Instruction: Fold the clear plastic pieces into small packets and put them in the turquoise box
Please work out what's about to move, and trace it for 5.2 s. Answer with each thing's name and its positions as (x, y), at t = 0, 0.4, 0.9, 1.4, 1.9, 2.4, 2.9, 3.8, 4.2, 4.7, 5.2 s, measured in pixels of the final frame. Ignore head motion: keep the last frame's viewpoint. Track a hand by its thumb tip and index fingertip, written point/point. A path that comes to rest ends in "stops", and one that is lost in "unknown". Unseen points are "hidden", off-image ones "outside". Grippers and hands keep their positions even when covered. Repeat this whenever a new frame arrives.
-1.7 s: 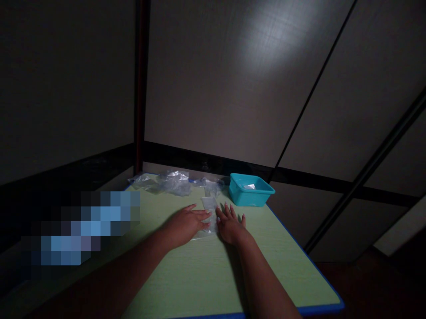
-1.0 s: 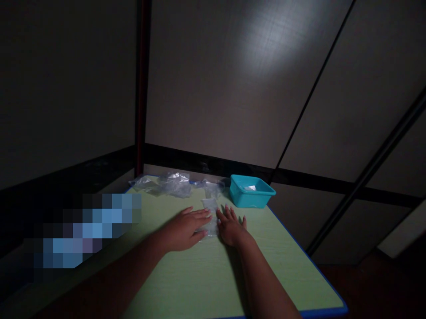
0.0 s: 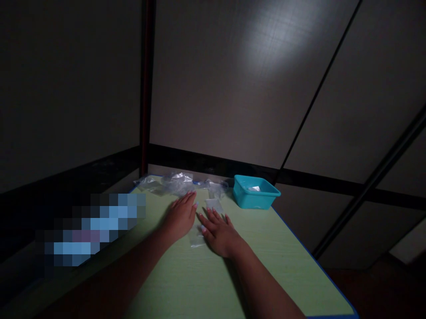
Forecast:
clear plastic piece: (198, 233) (198, 233) (218, 230) (215, 230) (216, 229) (215, 228) (217, 225) (214, 225) stops
left hand: (196, 205)/(198, 193) (197, 210)/(198, 198) (208, 240)/(220, 228) (206, 240)/(217, 234) (209, 241)/(219, 235) (211, 238)/(215, 238) (210, 239)/(215, 237) (211, 238)/(212, 239) (211, 239)/(212, 240) (211, 238)/(212, 240) (210, 233)/(214, 234)
right hand: (204, 228)/(200, 213) (204, 227)/(201, 212) (228, 218)/(234, 219) unknown

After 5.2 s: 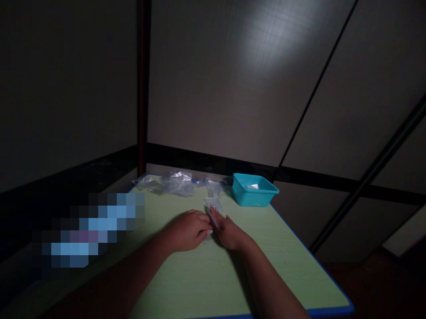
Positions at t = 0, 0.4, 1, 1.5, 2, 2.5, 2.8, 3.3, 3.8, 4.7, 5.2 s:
clear plastic piece: (210, 224) (207, 227) (205, 228) (205, 229) (204, 229) (201, 228) (203, 228) (203, 229) (206, 229) (205, 231) (209, 229)
left hand: (210, 231)/(214, 232) (199, 222)/(200, 223) (198, 227)/(196, 223) (194, 223)/(196, 215) (193, 224)/(196, 209) (200, 231)/(197, 208) (200, 225)/(197, 207) (199, 224)/(196, 205) (199, 225)/(198, 205) (199, 223)/(199, 205) (203, 222)/(208, 206)
right hand: (214, 230)/(209, 207) (217, 236)/(208, 209) (217, 236)/(206, 210) (213, 235)/(202, 213) (209, 234)/(199, 214) (204, 231)/(198, 212) (205, 229)/(199, 213) (206, 227)/(200, 212) (217, 240)/(207, 212) (204, 236)/(202, 217) (219, 220)/(216, 205)

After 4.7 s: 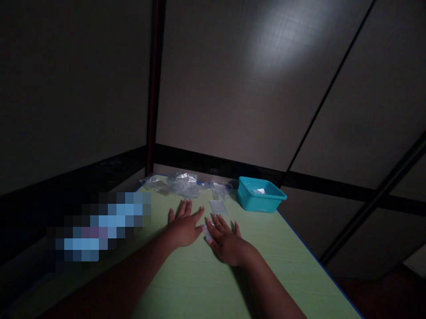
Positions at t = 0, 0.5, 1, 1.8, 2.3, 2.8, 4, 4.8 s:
clear plastic piece: (210, 235) (214, 232) (217, 232) (211, 231) (210, 225) (210, 225) (205, 223) hidden
left hand: (203, 226)/(204, 208) (208, 225)/(213, 209) (214, 239)/(222, 222) (216, 242)/(215, 218) (214, 236)/(216, 213) (205, 226)/(211, 216) (204, 225)/(201, 205) (206, 207)/(207, 196)
right hand: (208, 239)/(207, 219) (223, 224)/(221, 208) (222, 226)/(220, 212) (217, 234)/(214, 214) (214, 233)/(215, 214) (209, 229)/(213, 212) (196, 245)/(198, 221) (195, 220)/(193, 206)

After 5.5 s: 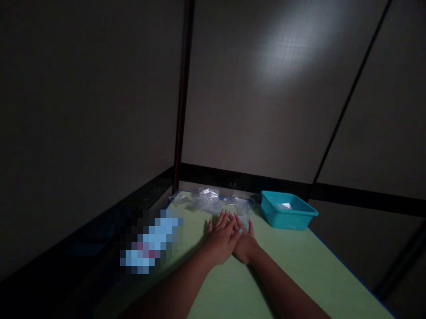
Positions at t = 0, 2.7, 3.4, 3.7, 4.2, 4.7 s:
clear plastic piece: hidden (237, 226) (233, 235) (227, 228) (226, 220) (228, 224)
small folded clear plastic packet: (243, 222) (243, 222) (233, 235) (227, 228) (226, 220) (228, 224)
left hand: (238, 230)/(236, 217) (236, 236)/(229, 220) (233, 217)/(233, 225) (228, 217)/(228, 221) (226, 213)/(227, 212) (228, 216)/(227, 215)
right hand: (227, 238)/(222, 219) (240, 217)/(241, 218) (233, 233)/(235, 224) (232, 222)/(234, 219) (229, 218)/(231, 219) (226, 222)/(233, 224)

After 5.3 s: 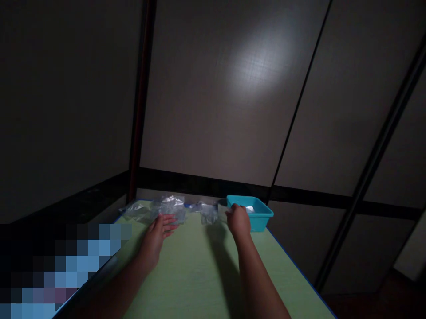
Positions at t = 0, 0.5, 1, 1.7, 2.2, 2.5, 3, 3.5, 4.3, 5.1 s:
clear plastic piece: (225, 214) (233, 234) (247, 261) (238, 225) (242, 231) (242, 231) (245, 234) (241, 230) hidden hidden
small folded clear plastic packet: (225, 214) (233, 235) (247, 263) (239, 226) (242, 232) (243, 232) (246, 235) hidden hidden hidden
turquoise box: (252, 214) (247, 215) (245, 230) (243, 237) (243, 237) (243, 237) (243, 237) (246, 229) (249, 217) (251, 212)
left hand: (163, 212)/(174, 217) (166, 212)/(176, 219) (167, 213)/(177, 220) (169, 213)/(177, 222) (171, 214)/(178, 223) (171, 215)/(178, 223) (172, 215)/(179, 224) (175, 218)/(180, 227) (186, 247)/(186, 236) (186, 243)/(181, 225)
right hand: (229, 213)/(229, 211) (239, 231)/(239, 226) (254, 253)/(248, 238) (237, 226)/(235, 220) (241, 226)/(239, 227) (239, 224)/(237, 226) (232, 228)/(235, 229) unknown

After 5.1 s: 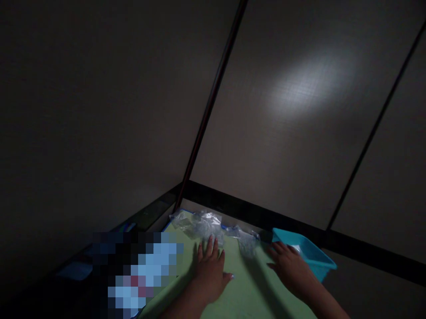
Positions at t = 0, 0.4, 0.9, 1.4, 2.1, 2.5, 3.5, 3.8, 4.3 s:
crinkled clear plastic piece: (214, 235) (216, 238) (215, 246) (235, 253) (237, 267) (229, 261) (241, 268) (234, 263) (236, 267)
left hand: (233, 275)/(225, 250) (217, 258)/(207, 242) (218, 259)/(207, 245) (227, 266)/(222, 246) (237, 299)/(241, 260) (235, 304)/(237, 270) (233, 272)/(237, 248) (234, 293)/(233, 271) (234, 293)/(234, 272)
right hand: (274, 264)/(266, 252) (221, 247)/(221, 231) (219, 257)/(218, 243) (253, 262)/(247, 256) (240, 273)/(228, 263) (239, 275)/(225, 273) (236, 291)/(238, 263) (233, 298)/(233, 267) (233, 304)/(233, 269)

